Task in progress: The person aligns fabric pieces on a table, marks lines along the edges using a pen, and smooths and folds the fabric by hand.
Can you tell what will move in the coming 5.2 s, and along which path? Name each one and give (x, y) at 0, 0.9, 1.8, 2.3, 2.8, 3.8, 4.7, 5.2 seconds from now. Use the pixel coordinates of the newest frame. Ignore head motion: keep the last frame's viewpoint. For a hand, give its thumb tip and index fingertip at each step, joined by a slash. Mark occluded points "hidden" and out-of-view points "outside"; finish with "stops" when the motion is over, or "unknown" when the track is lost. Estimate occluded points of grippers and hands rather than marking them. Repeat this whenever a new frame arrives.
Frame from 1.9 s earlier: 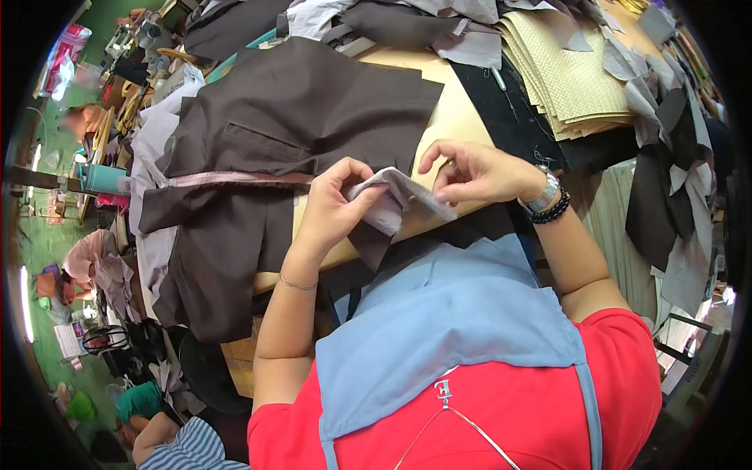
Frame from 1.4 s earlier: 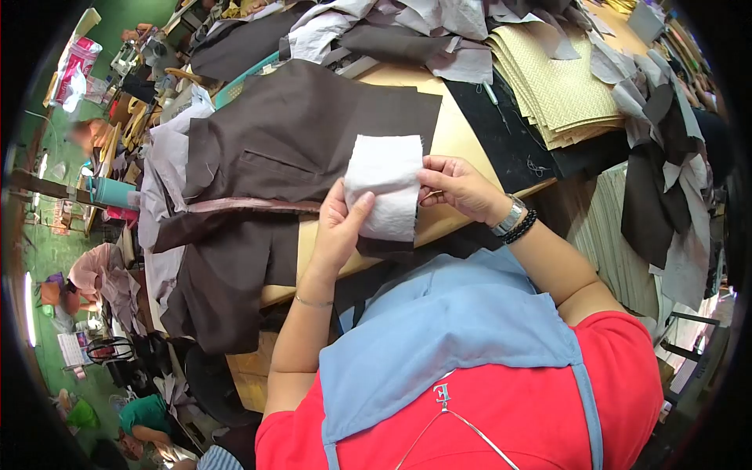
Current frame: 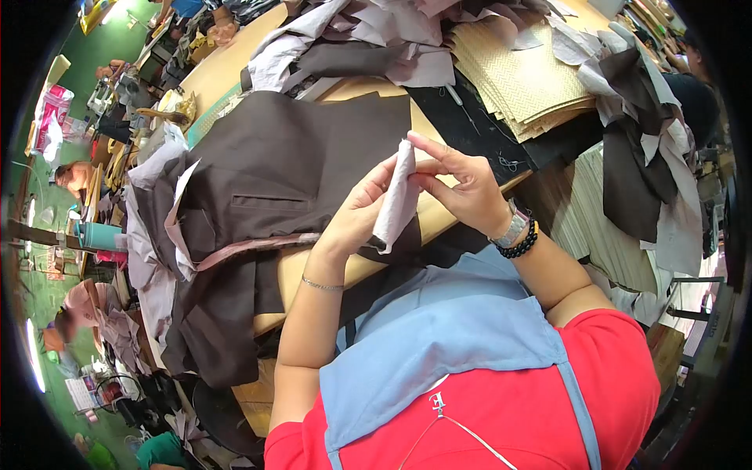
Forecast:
brown and light grey sewn fabric piece: (311, 176) (308, 175) (235, 348) (349, 230) (366, 239) (361, 259) (360, 245) (360, 233)
left hand: (403, 185)/(410, 152) (342, 168)/(345, 155) (92, 406)/(82, 409) (323, 171)/(311, 146) (374, 214)/(326, 169) (364, 209)/(337, 177) (352, 234)/(340, 235) (369, 233)/(340, 215)
right hand: (418, 183)/(406, 140) (405, 177)/(391, 140) outside (367, 134)/(363, 130) (383, 189)/(369, 145) (382, 262)/(373, 252) (391, 245)/(376, 201) (388, 232)/(379, 203)

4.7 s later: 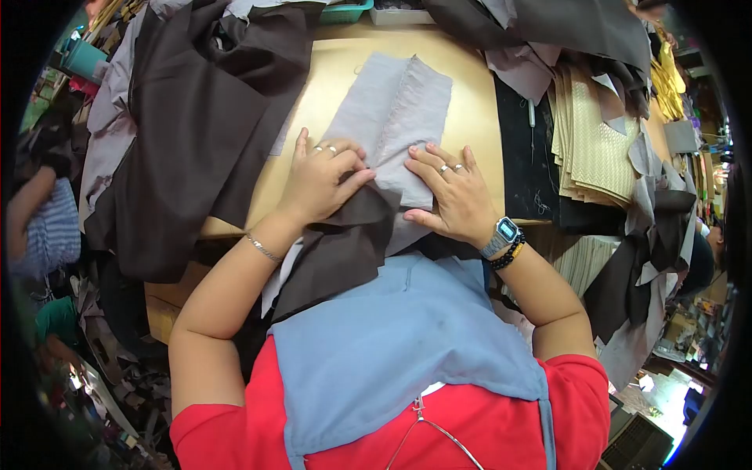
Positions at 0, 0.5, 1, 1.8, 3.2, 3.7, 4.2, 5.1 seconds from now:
brown and light grey sewn fabric piece: (370, 197) (379, 185) (375, 191) (392, 201) (388, 196) stops
grey pen-like marking tool: (531, 115) (531, 115) (531, 115) (531, 115) (444, 159) (440, 160) (448, 169) (431, 187)
left hand: (368, 180)/(354, 174) (389, 191)/(369, 154) (356, 212)/(352, 204) (382, 200)/(380, 196) (402, 217)/(388, 144) (401, 216)/(389, 144) unknown
right hand: (403, 216)/(412, 162) (407, 200)/(415, 166) (424, 177)/(430, 171) (441, 187)/(450, 183) (411, 177)/(414, 164) (416, 180)/(416, 169) (417, 185)/(418, 176) (411, 186)/(412, 178)

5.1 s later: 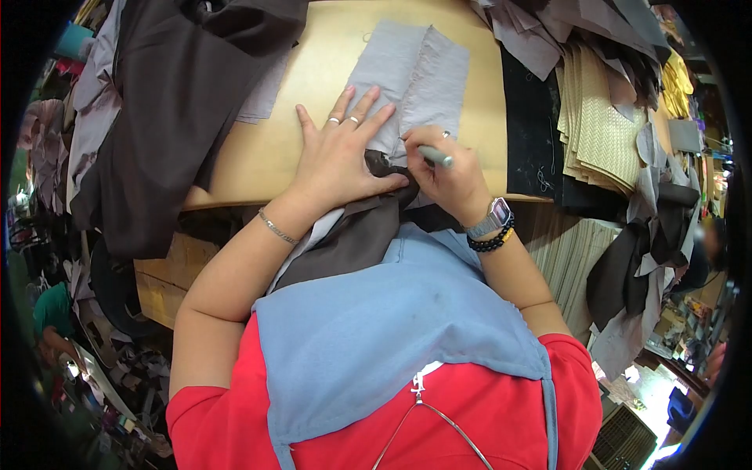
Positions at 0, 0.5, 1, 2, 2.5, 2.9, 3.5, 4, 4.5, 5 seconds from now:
grey pen-like marking tool: (431, 154) (435, 140) (439, 113) (476, 47) (469, 64) (459, 58) (453, 20) (491, 29) (461, 85) (447, 63)
right hand: (410, 152)/(411, 143) (415, 147)/(414, 137) (422, 115)/(421, 105) (446, 54)/(455, 48) (432, 72)/(441, 64) (429, 66)/(436, 57) (435, 37)/(442, 29) (455, 31)/(463, 28) (423, 97)/(433, 86) (424, 74)/(430, 65)

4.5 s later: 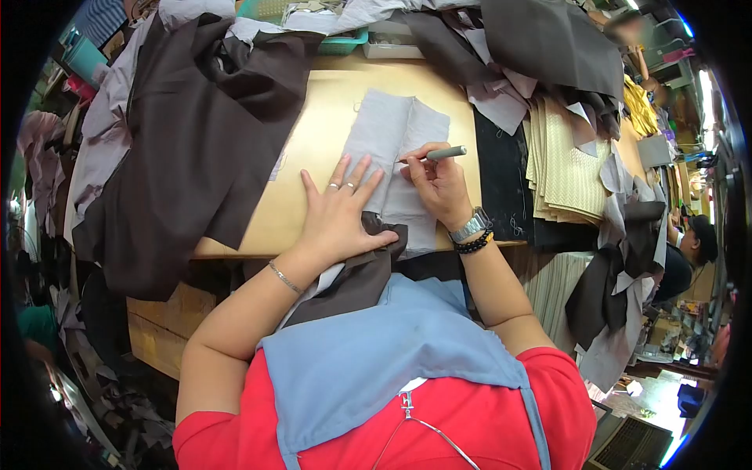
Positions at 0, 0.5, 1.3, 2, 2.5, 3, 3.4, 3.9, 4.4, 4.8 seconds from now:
brown and light grey sewn fabric piece: (382, 220) (382, 219) (382, 219) (382, 219) (376, 227) (363, 224) stops
grey pen-like marking tool: (441, 154) (428, 135) (445, 97) (441, 78) (493, 82) (497, 114) (499, 137) stops
right hand: (408, 163)/(416, 153) (408, 143)/(414, 135) (419, 106)/(427, 100) (420, 90)/(426, 87) (467, 95)/(473, 88) (457, 148)/(462, 139) (418, 153)/(420, 145) (417, 153)/(409, 138) stops

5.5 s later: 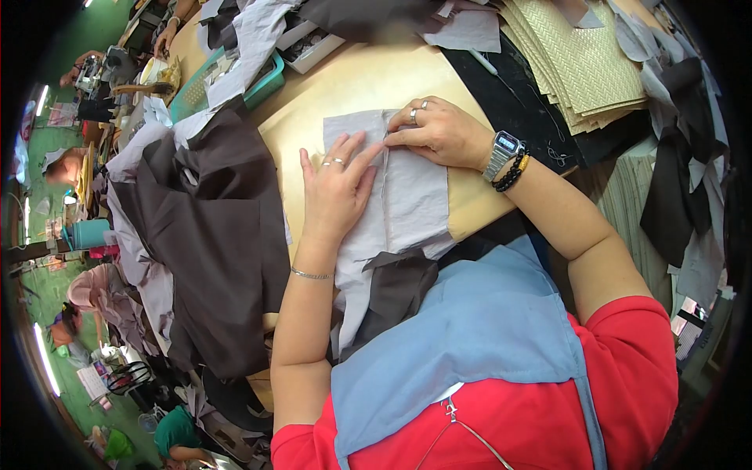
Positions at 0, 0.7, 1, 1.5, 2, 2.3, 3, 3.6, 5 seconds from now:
left hand: (372, 168)/(379, 146) (364, 166)/(380, 135) (367, 168)/(380, 134) (366, 167)/(381, 133) (368, 175)/(380, 156) (368, 190)/(380, 177) (372, 214)/(387, 200) (373, 242)/(384, 230) (385, 278)/(390, 259)
right hand: (405, 149)/(391, 142) (405, 129)/(386, 118) (409, 122)/(389, 101) (403, 134)/(384, 123) (404, 138)/(384, 127) (404, 139)/(382, 132) (405, 153)/(385, 152) (415, 161)/(386, 163) (419, 228)/(389, 225)

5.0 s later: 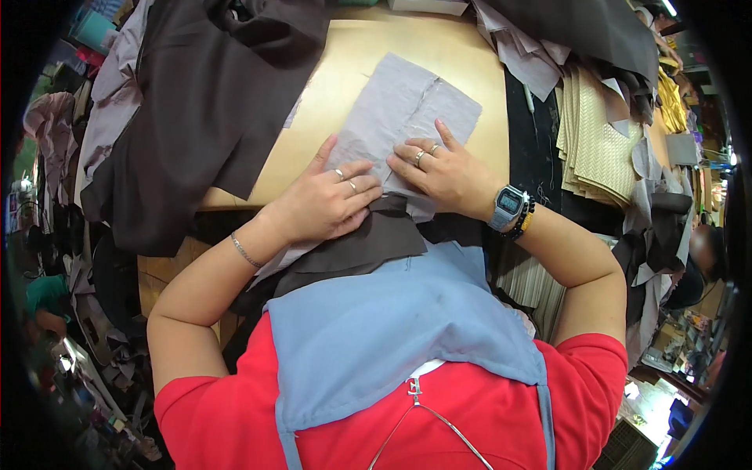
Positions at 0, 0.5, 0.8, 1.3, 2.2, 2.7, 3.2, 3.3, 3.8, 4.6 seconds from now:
brown and light grey sewn fabric piece: (385, 194) (380, 200) (379, 198) (395, 185) (389, 187) (390, 199) (690, 184) (716, 220) (665, 224) (687, 239)
left hand: (360, 210)/(376, 194) (347, 220)/(373, 201) (348, 221)/(367, 201) (355, 221)/(366, 203) (356, 223)/(369, 199) (366, 209)/(369, 192) (428, 150)/(437, 119) (411, 142)/(417, 117) (281, 56)/(242, 18) (223, 56)/(222, 55)
right hand: (415, 182)/(392, 164) (415, 193)/(384, 180) (416, 197)/(378, 185) (446, 138)/(421, 113) (408, 202)/(393, 164) (405, 220)/(396, 145) (675, 226)/(695, 220) (676, 251)/(695, 248) (670, 271)/(698, 264) outside

